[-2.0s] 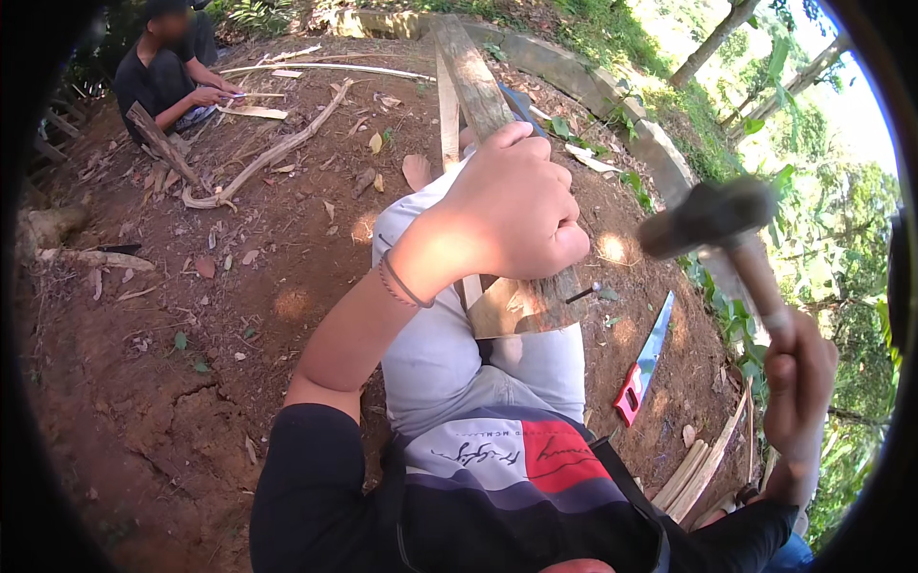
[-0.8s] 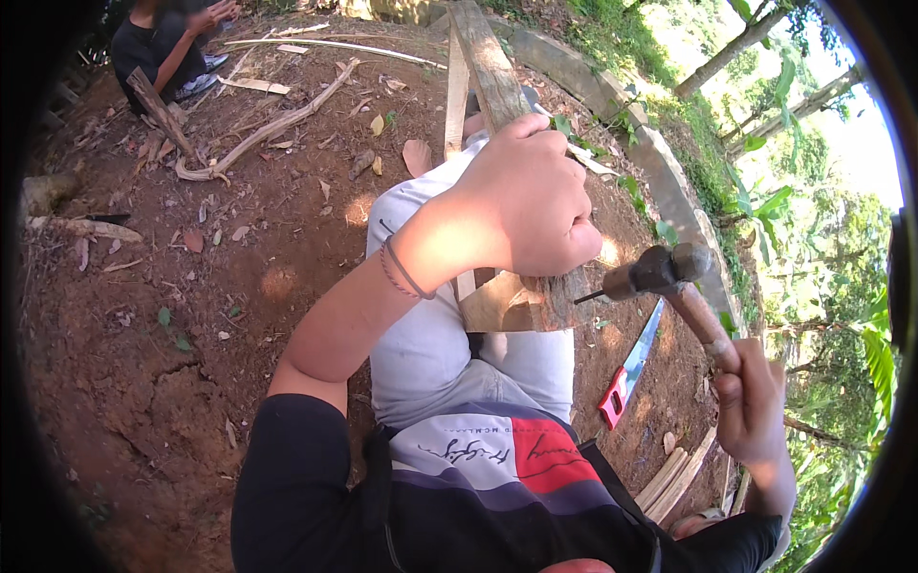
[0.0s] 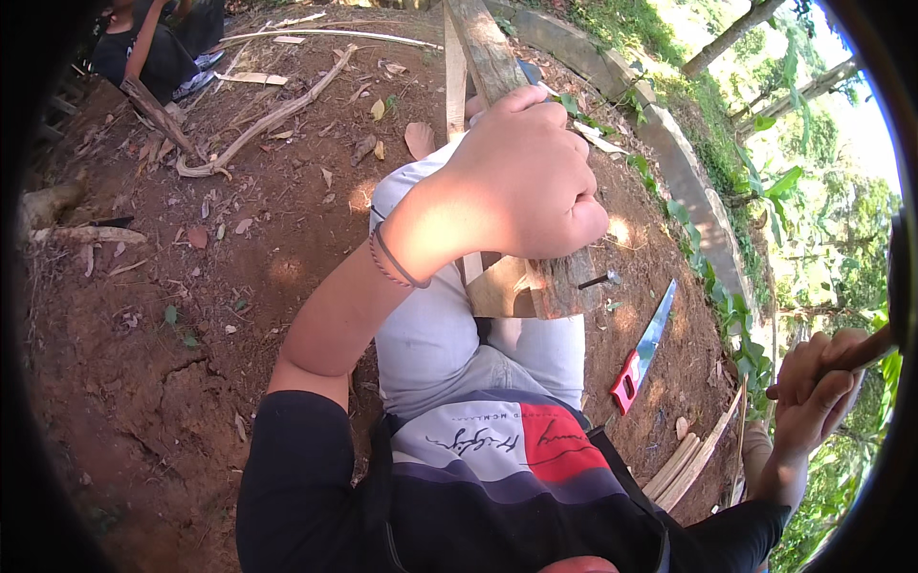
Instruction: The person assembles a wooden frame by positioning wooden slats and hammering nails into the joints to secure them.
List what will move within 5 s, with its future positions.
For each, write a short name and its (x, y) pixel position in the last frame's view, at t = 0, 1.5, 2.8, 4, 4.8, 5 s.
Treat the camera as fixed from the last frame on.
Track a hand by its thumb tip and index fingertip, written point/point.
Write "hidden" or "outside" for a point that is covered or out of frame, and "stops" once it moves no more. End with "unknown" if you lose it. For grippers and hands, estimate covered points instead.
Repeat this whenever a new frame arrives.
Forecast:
rectangular wooden frame: (512, 172) (510, 176) (513, 179) (506, 189) stops
hammer with wooden handle: (869, 348) (861, 323) (685, 313) (687, 307) (683, 315) (676, 292)
right hand: (826, 369)/(794, 374) (839, 344)/(806, 355) (727, 361)/(736, 355) (749, 348)/(745, 348) (708, 361)/(725, 358) (703, 351)/(716, 354)

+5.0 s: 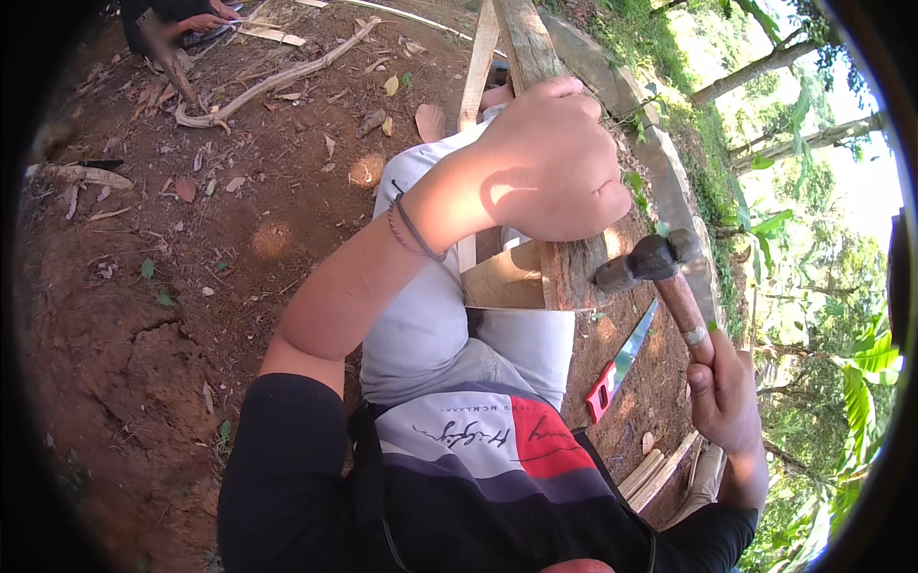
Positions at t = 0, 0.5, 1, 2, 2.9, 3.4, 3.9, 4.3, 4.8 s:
rectangular wooden frame: (538, 172) (408, 179) (402, 184) (421, 153) (508, 82) (491, 119) (512, 71) (482, 82) (489, 78)
hammer with wooden handle: (678, 301) (621, 291) (591, 293) (585, 324) stops
left hand: (598, 199)/(578, 192) (329, 136)/(300, 93) (318, 156)/(323, 129) (411, 267)/(389, 155) (367, 132)/(373, 111) (365, 136)/(376, 141) (355, 126)/(389, 133) (343, 138)/(370, 155) (331, 129)/(353, 149)
right hand: (710, 357)/(716, 363) (625, 312)/(627, 318) (594, 279)/(595, 273) (473, 210)/(495, 201) (652, 140)/(641, 145) (611, 154)/(610, 158) (713, 131)/(693, 105) (666, 158)/(684, 137) (728, 126)/(726, 127)

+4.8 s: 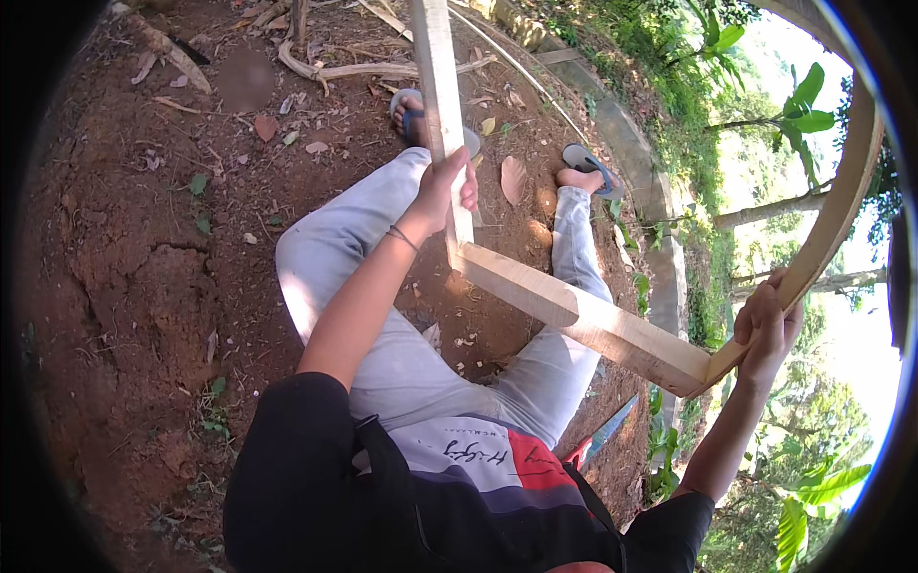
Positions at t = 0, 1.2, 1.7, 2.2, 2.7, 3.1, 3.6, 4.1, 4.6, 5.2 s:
rectangular wooden frame: (631, 186) (602, 207) (606, 224) (606, 240) (667, 269) (508, 237) (595, 256) (627, 265) (604, 278) (592, 271)
left hand: (463, 150)/(468, 176) (448, 157)/(446, 175) (448, 161)/(450, 180) (457, 161)/(462, 183) (714, 96)/(664, 61) (693, 186)/(641, 192) (643, 175)/(631, 193) (652, 170)/(656, 193) (658, 171)/(672, 177) (644, 152)/(657, 174)
right hand: (768, 284)/(765, 282) (678, 289)/(678, 290) (659, 336)/(663, 328) (649, 362)/(655, 356) (671, 351)/(669, 349) (508, 263)/(494, 267) (574, 310)/(555, 297) (551, 373)/(590, 329) (554, 399)/(564, 383) (577, 500)/(582, 498)

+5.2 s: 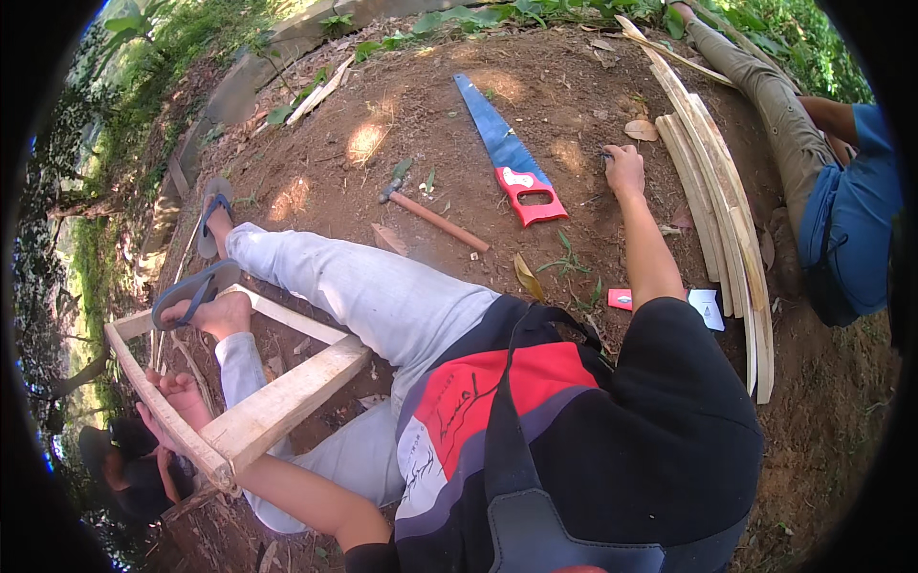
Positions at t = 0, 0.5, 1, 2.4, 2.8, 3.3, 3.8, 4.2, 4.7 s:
rectangular wooden frame: (229, 384) (204, 376) (197, 410) (186, 389) (186, 389) (186, 389) (182, 401) stops
metal nail: (604, 153) hidden hidden (310, 359) (316, 407) (301, 437) (173, 474) (178, 464) (184, 449)
left hand: (142, 406)/(142, 373) (137, 369)/(145, 341) (155, 412)/(153, 383) (331, 406)/(282, 391) (323, 406)/(302, 398) (302, 459)/(287, 447) (177, 465)/(180, 450) (178, 461)/(182, 444) (182, 450)/(184, 436)
right hand: (610, 159)/(609, 149) (586, 130)/(591, 127) (348, 188)/(349, 189) (317, 348)/(311, 344) (318, 380)/(313, 375) (309, 400)/(300, 401) (309, 451)/(241, 388) (307, 448)/(240, 387) (309, 442)/(238, 385)

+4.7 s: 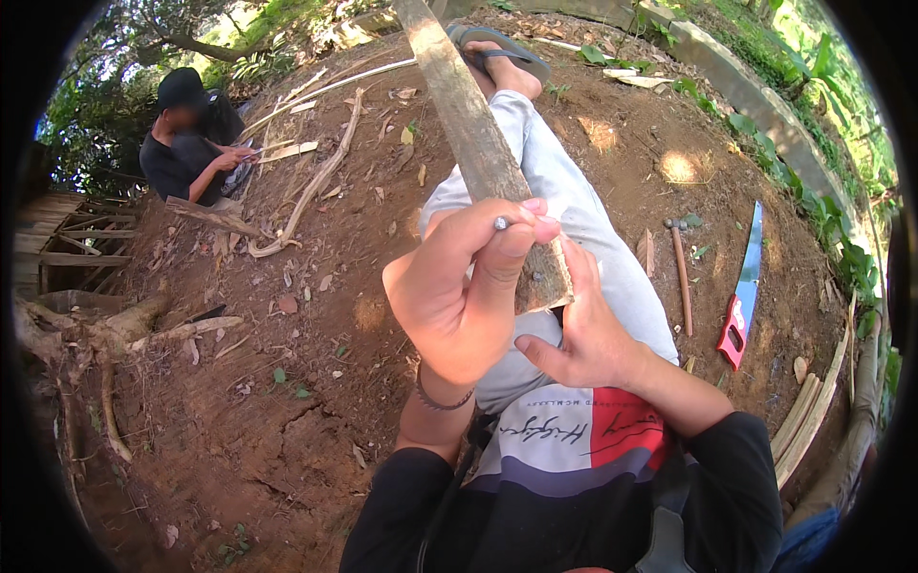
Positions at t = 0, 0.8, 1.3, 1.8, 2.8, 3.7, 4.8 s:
rectangular wooden frame: (495, 172) (474, 185) (394, 211) (367, 243) (427, 172) (433, 170) (430, 179)
hammer with wooden handle: (681, 272) (685, 259) (698, 200) (509, 193) (626, 157) (640, 118) (644, 151)
metal nail: (502, 225) (480, 207) (351, 264) (304, 309) (457, 216) (467, 215) (463, 237)
left hand: (521, 231)/(513, 212) (507, 217)/(490, 197) (369, 263)/(379, 251) (326, 304)/(324, 292) (474, 229)/(463, 217) (496, 230)/(480, 214) (509, 241)/(480, 232)
right hand: (526, 339)/(557, 233) (687, 270)/(705, 269) (687, 228)/(680, 232) (524, 255)/(511, 242) (703, 264)/(688, 194) (755, 271)/(727, 162) (809, 267)/(782, 150)

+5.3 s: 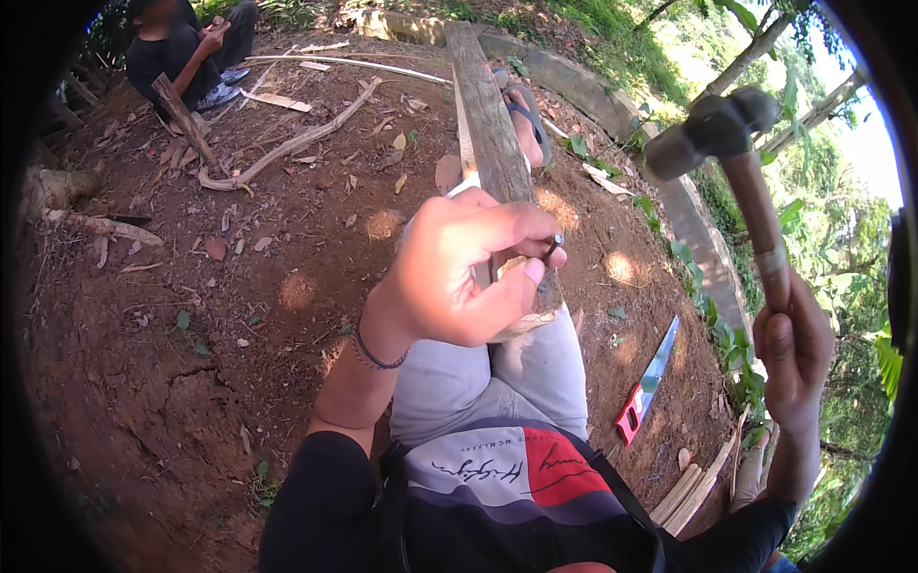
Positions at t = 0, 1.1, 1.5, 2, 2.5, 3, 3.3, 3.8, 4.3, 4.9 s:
rectangular wooden frame: (502, 186) (506, 201) (514, 207) (521, 206) (523, 207) (518, 207) (524, 209) (535, 207) stops
hammer with wooden handle: (749, 201) (691, 215) (722, 203) (769, 200) (861, 236) (664, 253) (659, 266) (675, 276) (666, 278) (752, 219)
left hand: (539, 253)/(551, 245) (574, 164)/(547, 169) (577, 166)/(548, 170) (582, 169)/(553, 167) (589, 164)/(553, 170) (579, 164)/(545, 168) (586, 163)/(554, 168) (598, 169)/(565, 173) stops
right hand: (774, 318)/(765, 256) (787, 325)/(779, 261) (768, 317)/(760, 264) (771, 316)/(768, 282) (812, 346)/(796, 342) (779, 333)/(770, 340) (761, 329)/(768, 345) (776, 331)/(769, 342) (793, 329)/(784, 338) (814, 324)/(792, 341)

